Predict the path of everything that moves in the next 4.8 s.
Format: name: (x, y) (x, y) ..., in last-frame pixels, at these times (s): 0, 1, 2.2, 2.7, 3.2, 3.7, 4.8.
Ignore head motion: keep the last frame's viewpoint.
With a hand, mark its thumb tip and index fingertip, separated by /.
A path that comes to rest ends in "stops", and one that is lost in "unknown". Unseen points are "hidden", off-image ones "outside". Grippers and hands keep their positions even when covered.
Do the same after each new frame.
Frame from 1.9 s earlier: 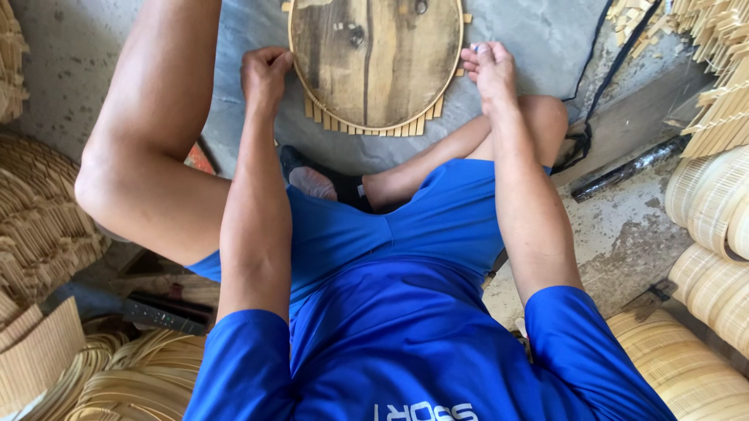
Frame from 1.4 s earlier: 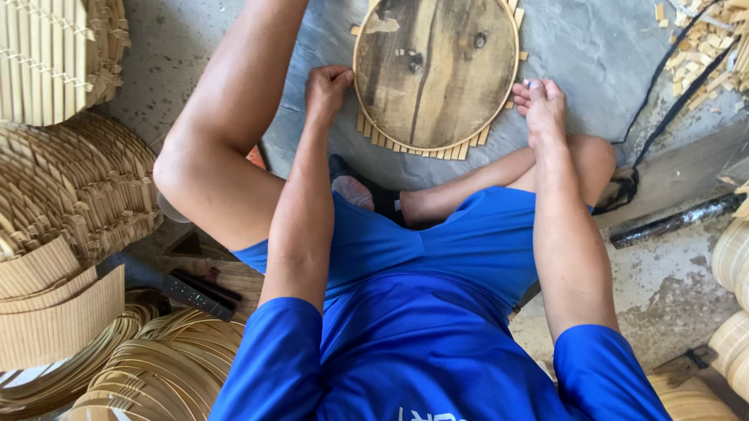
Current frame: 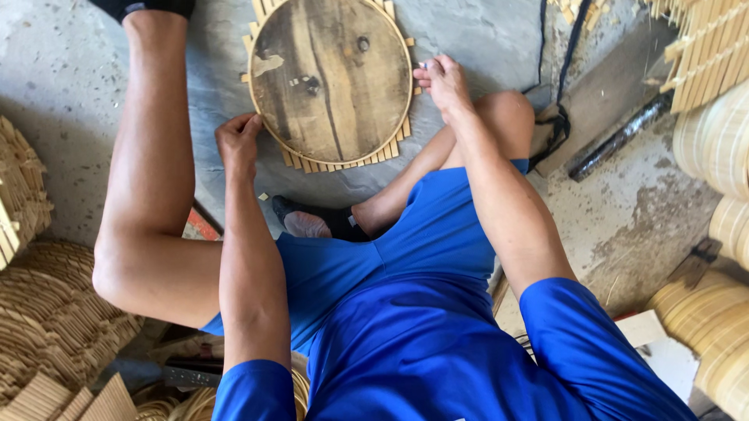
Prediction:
small blue pen: (423, 66) (420, 58) hidden hidden hidden hidden (423, 88)
left hand: (258, 119)/(258, 115) (256, 112)/(257, 110) (320, 88)/(311, 48) (318, 83)/(304, 37) (315, 83)/(297, 37) (325, 92)/(309, 41) (346, 128)/(316, 48)
right hand: (430, 61)/(423, 66) (428, 51)/(420, 56) (217, 58)/(214, 53) (231, 57)/(234, 56) (263, 12)/(262, 13) unknown

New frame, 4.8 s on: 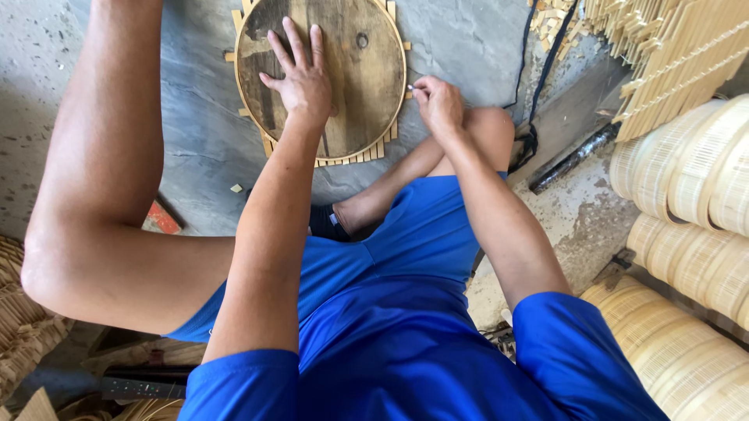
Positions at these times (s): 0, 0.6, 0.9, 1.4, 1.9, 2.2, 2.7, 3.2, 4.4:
round wooden disc template: (321, 70) (321, 70) (321, 70) (321, 70) (321, 70) (321, 70) (321, 70) (321, 70) (316, 86)
left hand: (332, 115)/(314, 27) (316, 68)/(310, 18) (316, 77)/(305, 25) (318, 67)/(302, 13) (320, 64)/(303, 11) (321, 63)/(303, 12) (324, 70)/(319, 30) (315, 81)/(311, 53) (235, 100)/(229, 104)
right hand: (414, 88)/(416, 83) (352, 143)/(344, 137) (256, 151)/(247, 144) (243, 140)/(242, 136) (253, 157)/(248, 151) (280, 159)/(273, 153) (354, 166)/(349, 162) (399, 141)/(385, 143) (409, 81)/(399, 85)

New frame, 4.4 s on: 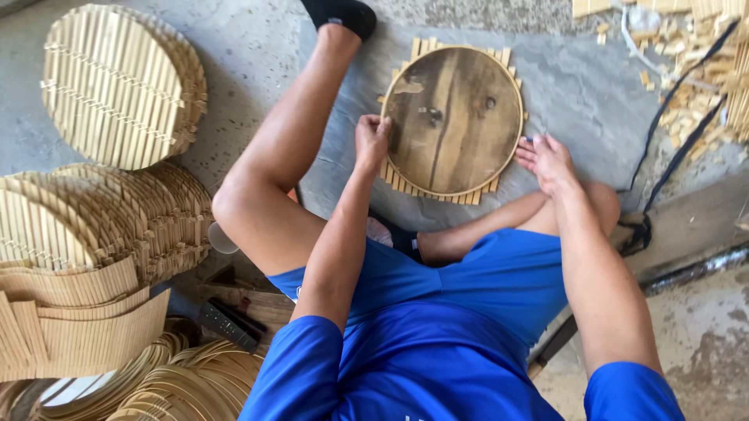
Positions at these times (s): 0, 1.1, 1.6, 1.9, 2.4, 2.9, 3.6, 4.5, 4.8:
round wooden disc template: (452, 120) hidden outside stops
woven bamboo slat mat: (452, 123) (454, 116) outside outside outside outside stops
woven bamboo slat mat: hidden hidden hidden hidden hidden outside outside (635, 16) (481, 89)
small blue pen: (529, 140) (513, 145) (542, 127) (539, 118) (531, 116) (491, 104) (513, 95) (566, 101) (582, 102)
left hand: (389, 117)/(383, 120) (383, 108)/(381, 106) outside outside outside outside outside/(731, 191) (485, 18)/(483, 29) (381, 61)/(382, 70)
right hand: (539, 134)/(528, 136) (525, 142)/(517, 144) (554, 120)/(544, 122) (549, 114)/(540, 116) (543, 114)/(534, 115) (499, 103)/(490, 106) (525, 93)/(512, 93) (584, 111)/(577, 108) (593, 110)/(583, 106)

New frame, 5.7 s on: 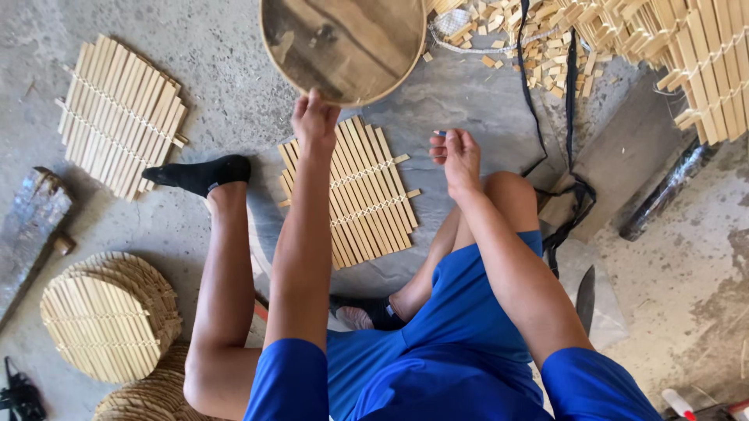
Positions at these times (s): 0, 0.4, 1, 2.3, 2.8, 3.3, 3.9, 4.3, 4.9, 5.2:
round wooden disc template: (343, 29) (339, 179) (347, 183) (344, 185) (339, 182) (333, 184) (339, 185) (331, 178) stops
woven bamboo slat mat: (349, 193) (349, 193) (349, 193) (336, 190) (334, 189) (339, 184) (350, 182) (322, 185) (332, 179) (335, 184)
small blue pen: (440, 133) (432, 142) (412, 162) (418, 164) (434, 147) (437, 135) (437, 138) (332, 188) stops
left hand: (314, 97)/(316, 95) (289, 226)/(292, 225) (304, 229)/(302, 226) (296, 230)/(298, 226) (297, 231)/(299, 226) (297, 227)/(299, 225) (299, 228)/(301, 226) (330, 249)/(320, 242) (335, 249)/(325, 245) (292, 235)/(293, 234)
right hand: (450, 134)/(441, 137) (441, 136)/(434, 141) (421, 151)/(419, 159) (425, 155)/(423, 162) (439, 139)/(435, 147) (439, 127)/(436, 133) (440, 130)/(437, 137) (334, 181)/(337, 185) stops

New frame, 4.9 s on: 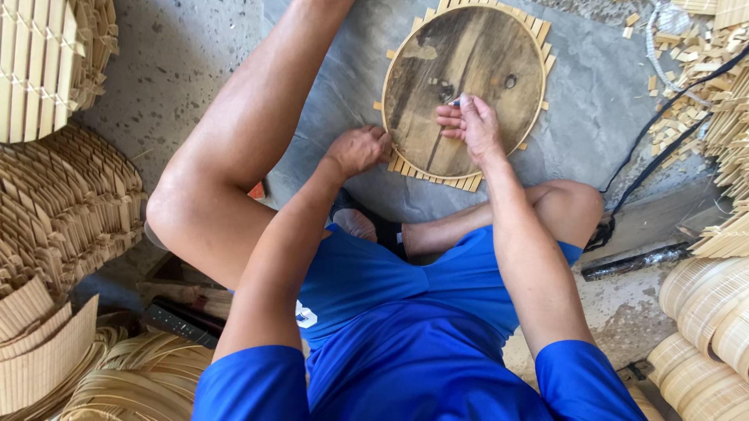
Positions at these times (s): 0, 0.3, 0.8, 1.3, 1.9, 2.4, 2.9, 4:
round wooden disc template: (465, 91) (465, 91) (462, 98) (466, 108) (458, 102) (455, 89) (456, 91) (449, 95)
small blue pen: (456, 103) (460, 104) (558, 135) (542, 138) (524, 136) (527, 128) (527, 124) (488, 58)
left hand: (388, 156)/(379, 142) (365, 103)/(362, 103) (376, 97)/(376, 93) (381, 94)/(378, 91) (374, 96)/(373, 92) (382, 85)/(378, 82) (386, 83)/(382, 81) (451, 101)/(463, 57)
right hand: (466, 96)/(454, 103) (469, 96)/(457, 104) (571, 131)/(559, 133) (554, 135)/(542, 138) (538, 134)/(526, 136) (541, 126)/(529, 128) (541, 123)/(530, 124) (500, 63)/(497, 57)

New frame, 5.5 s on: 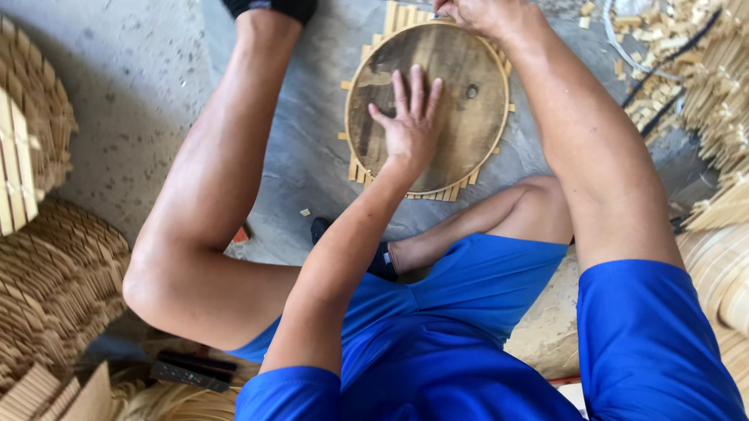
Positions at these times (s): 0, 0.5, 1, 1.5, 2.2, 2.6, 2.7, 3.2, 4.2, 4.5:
small blue pen: (438, 15) (506, 73) (505, 109) hidden hidden hidden hidden hidden hidden hidden
left hand: (427, 125)/(437, 78) (429, 163)/(442, 84) (426, 161)/(444, 80) (440, 105)/(463, 65) (434, 139)/(448, 74) (437, 113)/(450, 70) (438, 113)/(450, 71) (444, 111)/(453, 69) stops
right hand: (445, 16)/(445, 10) (509, 76)/(511, 74) (508, 108)/(509, 106) (516, 129)/(501, 140) (472, 168)/(474, 158) (396, 175)/(392, 164) (370, 167)/(368, 158) (359, 148)/(357, 142) (377, 184)/(374, 176) (402, 195)/(400, 189)

